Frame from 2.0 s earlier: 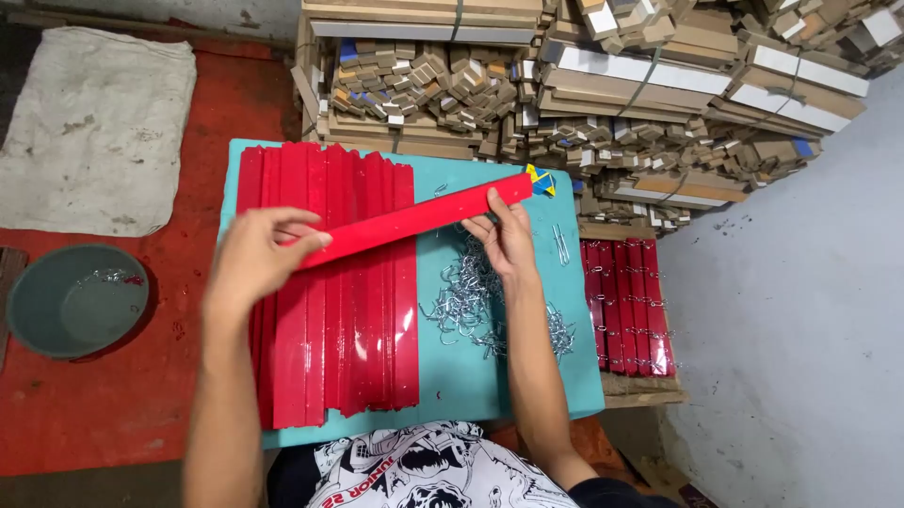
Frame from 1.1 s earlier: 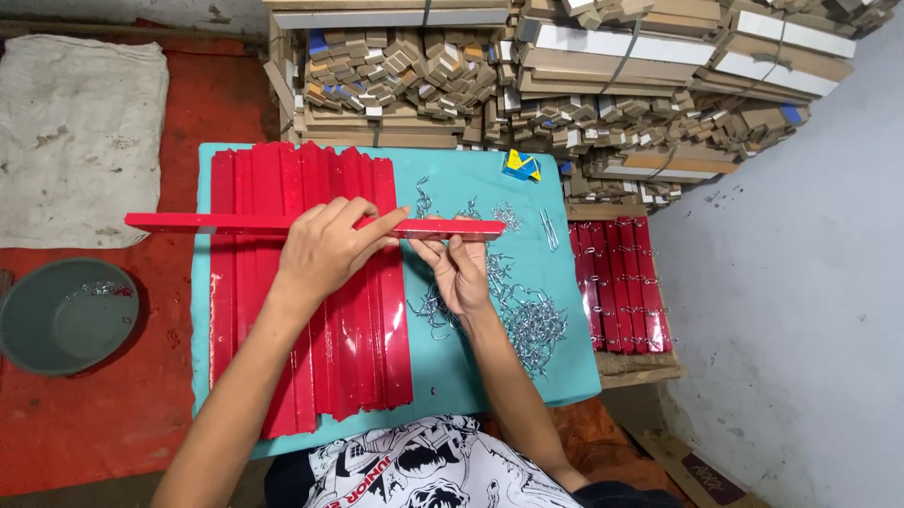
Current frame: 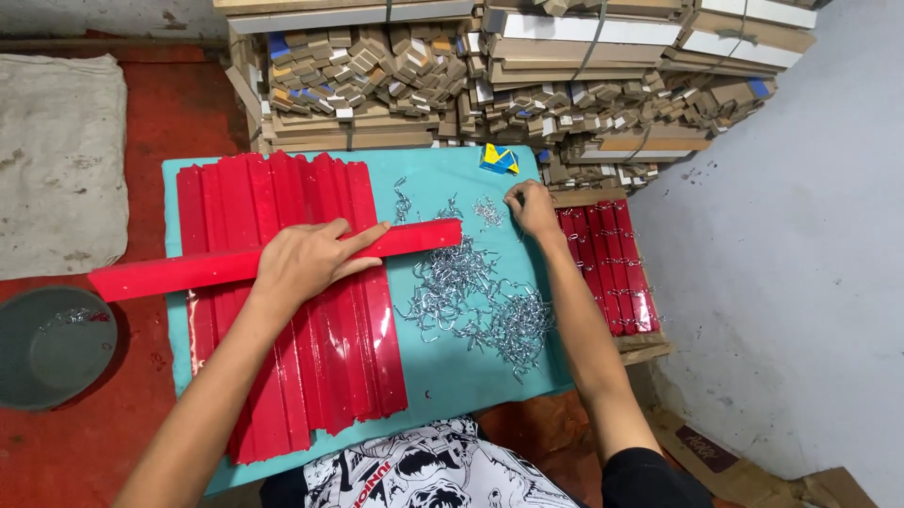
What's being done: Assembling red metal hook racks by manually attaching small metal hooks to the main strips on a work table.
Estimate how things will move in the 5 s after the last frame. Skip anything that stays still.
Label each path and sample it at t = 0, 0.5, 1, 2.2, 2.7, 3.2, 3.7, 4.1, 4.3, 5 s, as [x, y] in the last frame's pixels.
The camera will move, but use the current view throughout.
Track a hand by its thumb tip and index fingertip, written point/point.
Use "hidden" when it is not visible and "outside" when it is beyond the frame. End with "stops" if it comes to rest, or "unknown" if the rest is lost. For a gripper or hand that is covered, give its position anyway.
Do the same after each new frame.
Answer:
long red strip: [280, 260] [271, 260] [259, 260] [244, 266] [277, 283] [281, 276] [266, 276] [276, 282] [281, 280] [266, 276]
small metal screw eye: hidden [420, 220] [407, 228] [397, 230] [409, 242] [416, 237] [407, 232] [414, 231] [415, 230] [405, 232]
right hand: [507, 198]/[506, 198] [426, 213]/[414, 216] [407, 221]/[403, 222] [394, 225]/[398, 230] [410, 243]/[413, 243] [422, 235]/[406, 240] [405, 230]/[413, 233] [417, 231]/[424, 234] [412, 228]/[414, 229] [404, 231]/[408, 235]

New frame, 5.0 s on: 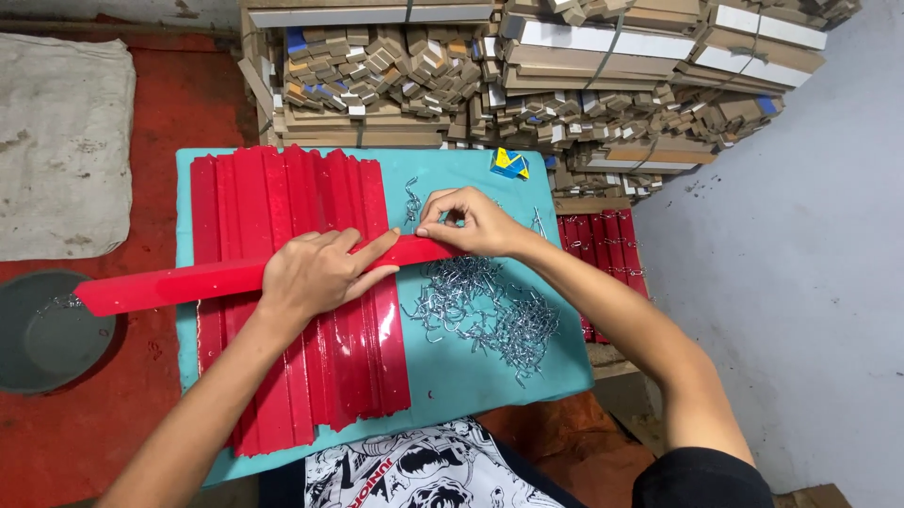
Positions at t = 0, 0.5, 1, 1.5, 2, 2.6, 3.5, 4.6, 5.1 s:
long red strip: [280, 272] [282, 260] [288, 265] [287, 267] [281, 269] [291, 273] [292, 276] [297, 277] [302, 280]
small metal screw eye: [418, 234] [428, 239] [429, 247] [428, 254] [428, 256] [427, 258] hidden [429, 251] [428, 258]
left hand: [389, 268]/[393, 236] [388, 276]/[394, 241] [391, 283]/[395, 248] [396, 287]/[397, 255] [384, 288]/[391, 250] [396, 294]/[397, 259] stops
right hand: [418, 233]/[422, 237] [433, 240]/[414, 237] [426, 247]/[419, 251] [430, 255]/[438, 257] [427, 239]/[426, 238] [428, 255]/[453, 264] [424, 250]/[444, 262] [449, 242]/[437, 248] [430, 258]/[436, 263]

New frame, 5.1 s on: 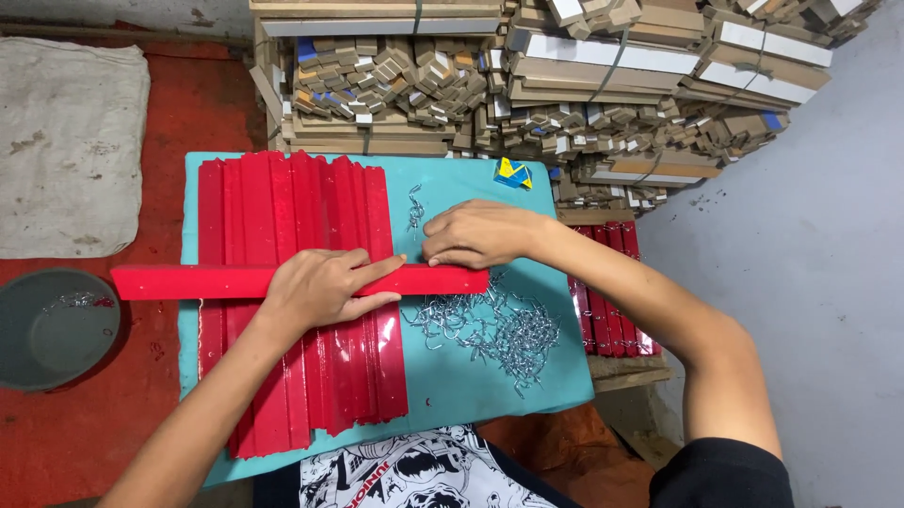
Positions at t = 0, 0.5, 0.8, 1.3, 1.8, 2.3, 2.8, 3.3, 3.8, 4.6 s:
long red strip: [302, 281] [296, 280] [307, 282] [291, 283] [298, 282] [289, 291] [292, 290] [314, 293] stops
thin metal pin: hidden hidden hidden hidden hidden hidden [543, 237] [471, 262] [461, 262] [459, 269]
right hand: [430, 262]/[435, 267] [435, 253]/[421, 255] [433, 264]/[452, 276] [432, 253]/[428, 250] [423, 256]/[447, 267] [502, 200]/[505, 203] [546, 249]/[546, 251] [478, 260]/[471, 261] [469, 259]/[461, 261] [465, 270]/[460, 270]

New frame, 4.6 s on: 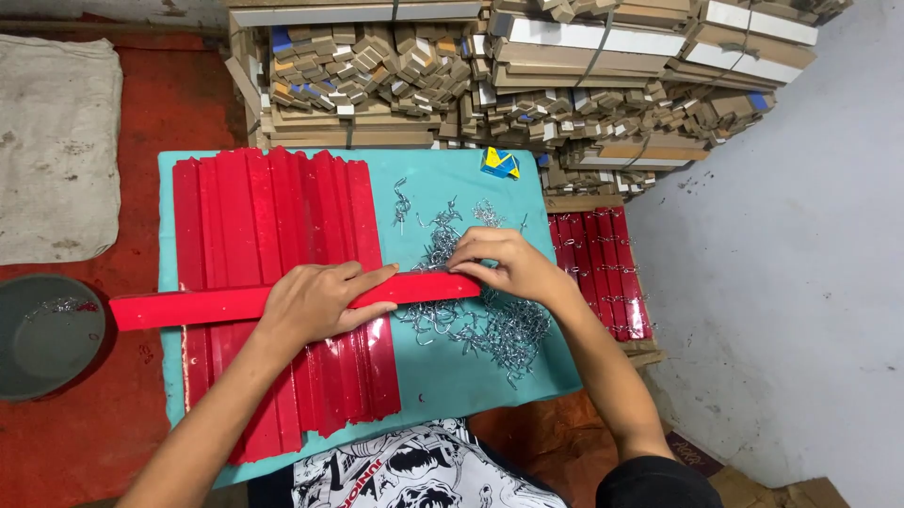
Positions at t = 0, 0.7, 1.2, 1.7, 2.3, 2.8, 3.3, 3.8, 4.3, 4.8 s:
long red strip: [297, 299] [298, 302] [299, 301] [306, 305] [312, 305] [288, 311] [300, 309] [328, 309] [276, 310] [287, 310]
thin metal pin: [446, 267] [438, 263] [445, 284] [427, 267] [436, 271] [446, 274] [436, 256] [438, 251] stops
left hand: [388, 307]/[392, 274] [386, 310]/[389, 277] [393, 309]/[396, 276] [397, 322]/[398, 287] [403, 320]/[402, 285] [382, 315]/[377, 280] [388, 318]/[386, 282] [415, 328]/[412, 293] [364, 310]/[364, 272] [369, 315]/[369, 279]
right hand: [452, 267]/[447, 268] [457, 258]/[461, 252] [447, 289]/[451, 284] [425, 247]/[427, 225] [377, 261]/[380, 224] [439, 279]/[449, 272] [439, 240]/[438, 222] [396, 262]/[387, 236] [451, 241]/[462, 220] [454, 228]/[467, 212]

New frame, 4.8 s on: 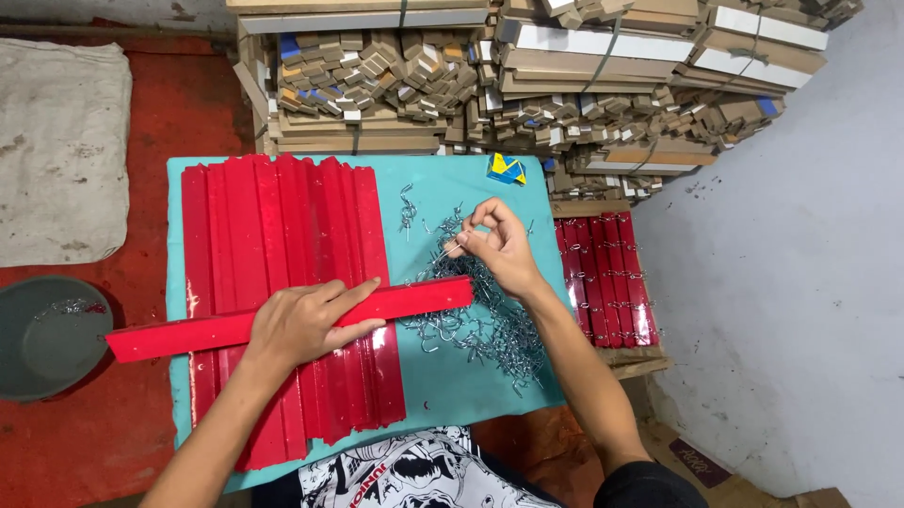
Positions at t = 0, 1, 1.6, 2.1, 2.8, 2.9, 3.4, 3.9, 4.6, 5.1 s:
long red strip: [291, 319] [304, 318] [300, 319] [327, 321] [299, 297] [295, 295] [287, 297] [288, 304] [292, 306] [306, 309]
thin metal pin: [444, 255] [431, 273] [449, 282] [427, 278] hidden hidden hidden [448, 260] [426, 265] [413, 285]
left hand: [373, 324]/[374, 287] [379, 326]/[382, 289] [390, 325]/[387, 289] [410, 336]/[408, 300] [381, 296]/[381, 263] [377, 289]/[376, 256] [372, 295]/[371, 257] [373, 302]/[375, 266] [380, 310]/[380, 275] [400, 324]/[388, 294]
right hand: [459, 236]/[472, 220] [443, 256]/[454, 248] [455, 281]/[477, 262] [422, 261]/[420, 244] [457, 251]/[458, 250] [444, 284]/[442, 283] [416, 325]/[415, 328] [478, 264]/[469, 264] [449, 260]/[441, 261] [395, 290]/[391, 272]

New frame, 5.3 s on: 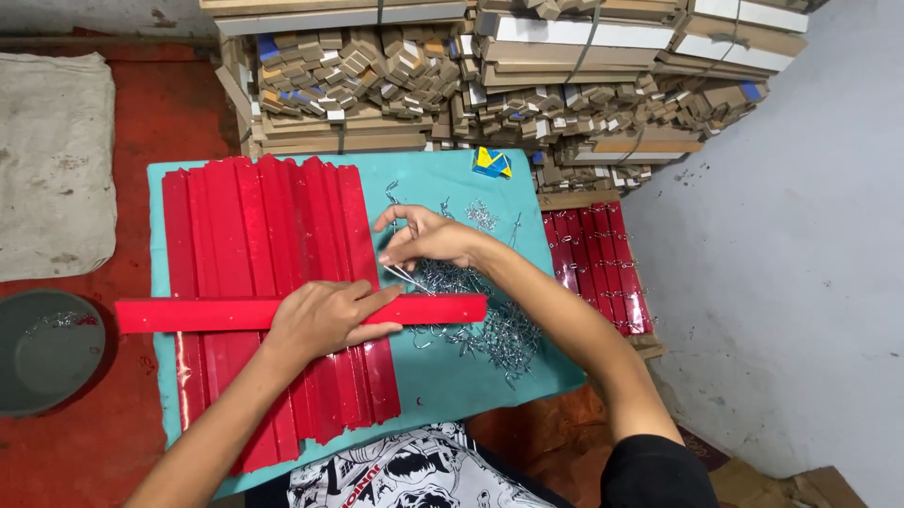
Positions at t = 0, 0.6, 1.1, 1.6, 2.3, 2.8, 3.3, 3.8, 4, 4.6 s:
long red strip: [302, 313] [291, 308] [302, 305] [292, 307] [291, 304] [280, 303] [280, 294] [274, 294] [270, 292] [279, 297]
thin metal pin: [407, 278] [433, 263] [424, 261] [416, 258] hidden hidden hidden hidden hidden hidden
left hand: [395, 330]/[395, 293] [374, 313]/[372, 279] [398, 314]/[386, 288] [383, 314]/[377, 281] [392, 307]/[390, 272] [373, 297]/[368, 263] [371, 288]/[375, 265] [374, 282]/[375, 263] [372, 282]/[372, 263] [378, 283]/[380, 261]
right hand: [382, 264]/[376, 233] [458, 261]/[458, 239] [371, 279]/[376, 234] [416, 243]/[417, 228] [424, 290]/[410, 302] [450, 262]/[471, 260] [473, 251]/[468, 249] [412, 260]/[409, 258] [408, 260]/[409, 261] [421, 259]/[417, 259]

